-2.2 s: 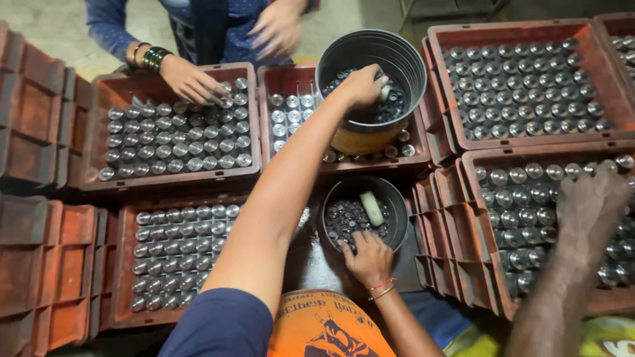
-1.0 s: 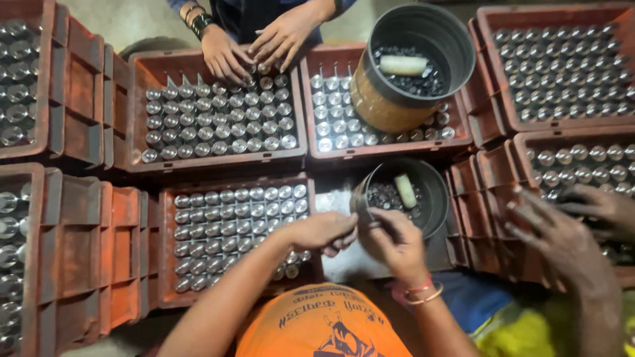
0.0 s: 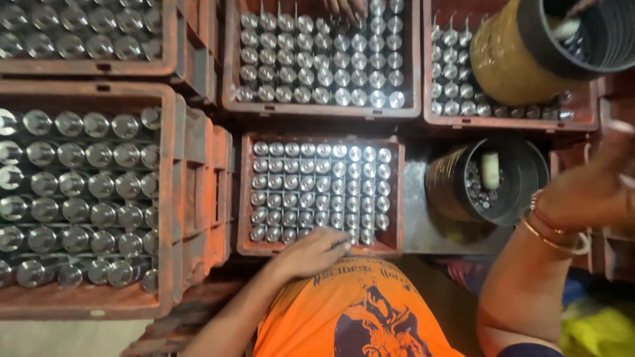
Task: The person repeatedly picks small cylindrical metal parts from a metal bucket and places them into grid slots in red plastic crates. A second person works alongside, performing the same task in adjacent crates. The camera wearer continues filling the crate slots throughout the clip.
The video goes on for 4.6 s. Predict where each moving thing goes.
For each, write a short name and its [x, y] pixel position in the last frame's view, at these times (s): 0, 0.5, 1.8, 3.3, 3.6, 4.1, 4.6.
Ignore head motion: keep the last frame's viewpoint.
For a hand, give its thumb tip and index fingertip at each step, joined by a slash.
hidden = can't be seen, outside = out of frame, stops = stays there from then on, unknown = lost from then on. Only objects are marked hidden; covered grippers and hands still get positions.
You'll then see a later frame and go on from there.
handful of small dark metal parts: [339, 244] [326, 235] [336, 221] [336, 228] [336, 226] [334, 226] [333, 236]
left hand: [348, 246]/[348, 241] [339, 238]/[334, 241] [343, 217]/[345, 224] [339, 227]/[345, 226] [343, 223]/[348, 219] [334, 215]/[338, 200] [331, 236]/[338, 240]
right hand: [599, 124]/[616, 113] [394, 156]/[392, 154] [378, 154]/[378, 148] [363, 149]/[360, 145] [361, 153]/[360, 147] [343, 215]/[341, 207] [343, 146]/[348, 136]

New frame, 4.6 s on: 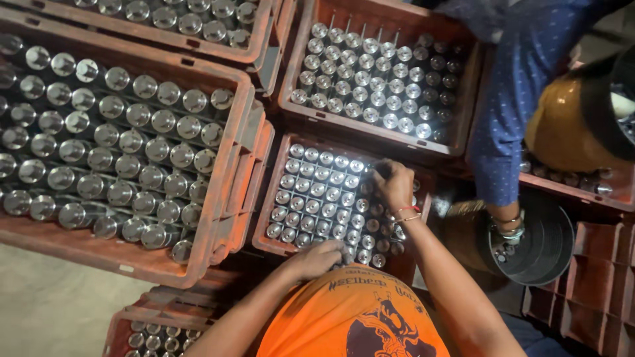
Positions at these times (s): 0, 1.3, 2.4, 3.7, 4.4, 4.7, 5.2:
handful of small dark metal parts: [342, 255] [331, 236] [334, 262] [314, 251] [310, 224] [320, 248] [306, 239]
left hand: [340, 254]/[346, 259] [342, 232]/[343, 237] [341, 256]/[345, 259] [322, 242]/[322, 246] [317, 212]/[316, 207] [323, 244]/[329, 246] [313, 236]/[315, 239]
right hand: [372, 170]/[379, 161] [376, 167]/[374, 163] [362, 162]/[360, 159] [344, 157]/[343, 153] [319, 214]/[316, 209] [336, 160]/[335, 152] [329, 157]/[333, 151]

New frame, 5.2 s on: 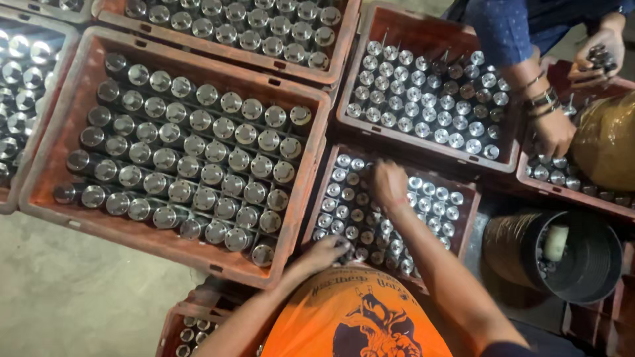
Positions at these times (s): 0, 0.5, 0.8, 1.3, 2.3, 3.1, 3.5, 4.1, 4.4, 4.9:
handful of small dark metal parts: [343, 247] [353, 237] [350, 249] [339, 250] [348, 244] [345, 242] [343, 241] [340, 244] [335, 238] [342, 236]
left hand: [350, 245]/[352, 248] [363, 236]/[362, 250] [356, 235]/[357, 248] [347, 258]/[351, 254] [350, 231]/[359, 234] [353, 233]/[355, 246] [345, 229]/[349, 241] [350, 239]/[351, 239] [344, 224]/[345, 237] [344, 218]/[349, 235]
right hand: [369, 169]/[373, 163] [358, 247]/[353, 236] [363, 178]/[366, 173] [354, 167]/[359, 157] [357, 207]/[356, 203] [342, 165]/[339, 161] [346, 228]/[339, 224] [333, 183]/[334, 178] [341, 179]/[337, 177] [349, 221]/[350, 215]

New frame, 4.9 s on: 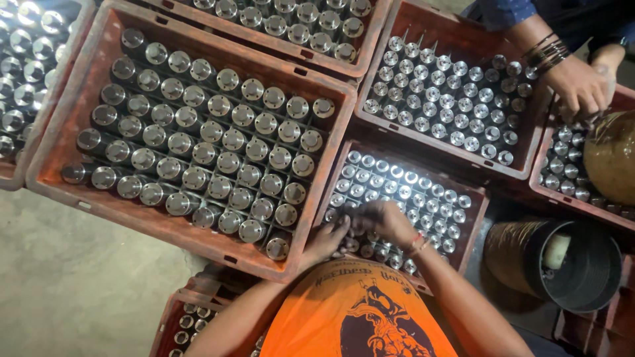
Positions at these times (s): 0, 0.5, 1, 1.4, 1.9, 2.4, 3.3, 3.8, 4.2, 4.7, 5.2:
handful of small dark metal parts: [346, 233] [341, 242] [352, 233] [346, 246] [342, 235] [351, 237] [345, 233] [346, 241] [338, 235] [354, 241] [355, 248]
left hand: [350, 215]/[354, 233] [353, 234]/[354, 239] [356, 219]/[354, 234] [359, 235]/[366, 242] [353, 227]/[356, 228] [355, 220]/[358, 218] [345, 223]/[347, 215] [350, 243]/[359, 241] [347, 236]/[352, 231] [355, 237]/[354, 211] [363, 246]/[364, 251]
right hand: [355, 219]/[357, 213] [363, 176]/[363, 171] [352, 236]/[354, 212] [379, 191]/[374, 182] [378, 187]/[373, 181] [362, 223]/[358, 218] [352, 234]/[346, 228] [343, 186]/[346, 184] [348, 196]/[343, 176] [361, 249]/[353, 227] [364, 250]/[355, 227]

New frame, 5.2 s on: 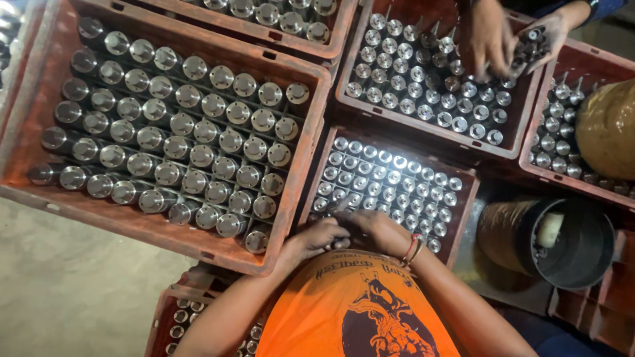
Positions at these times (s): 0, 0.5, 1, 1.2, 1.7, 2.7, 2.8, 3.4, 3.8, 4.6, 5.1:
handful of small dark metal parts: [344, 235] [330, 238] [333, 230] [337, 221] [342, 224] [352, 224] [356, 225] [347, 228] [343, 230] [346, 217] [366, 212]
left hand: [352, 233]/[354, 238] [339, 228]/[347, 228] [344, 219]/[345, 233] [347, 213]/[347, 225] [353, 212]/[352, 224] [354, 219]/[356, 215] [355, 219]/[357, 214] [357, 224]/[361, 220] [353, 223]/[358, 223] [359, 218]/[358, 219] [378, 213]/[374, 211]
right hand: [353, 237]/[342, 214] [360, 182]/[361, 177] [365, 184]/[357, 177] [359, 189]/[356, 181] [381, 183]/[379, 174] [366, 224]/[361, 218] [369, 223]/[364, 216] [399, 177]/[404, 173] [393, 174]/[397, 167] [397, 172]/[396, 171] [389, 211]/[389, 205]

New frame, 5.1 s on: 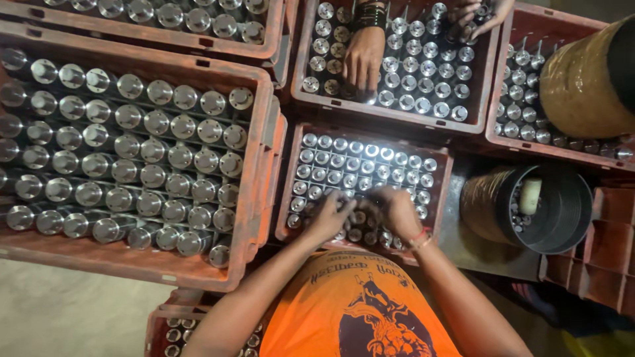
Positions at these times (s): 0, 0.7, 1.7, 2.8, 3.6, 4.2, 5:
left hand: [355, 204]/[352, 202] [356, 211]/[345, 189] [441, 169]/[444, 151] outside/[626, 91] outside outside [499, 223]/[481, 222]
right hand: [365, 200]/[364, 194] [381, 197]/[372, 179] [386, 162]/[381, 158] [558, 215]/[560, 211] [558, 215]/[556, 212] [555, 213]/[554, 212] [502, 241]/[522, 218]

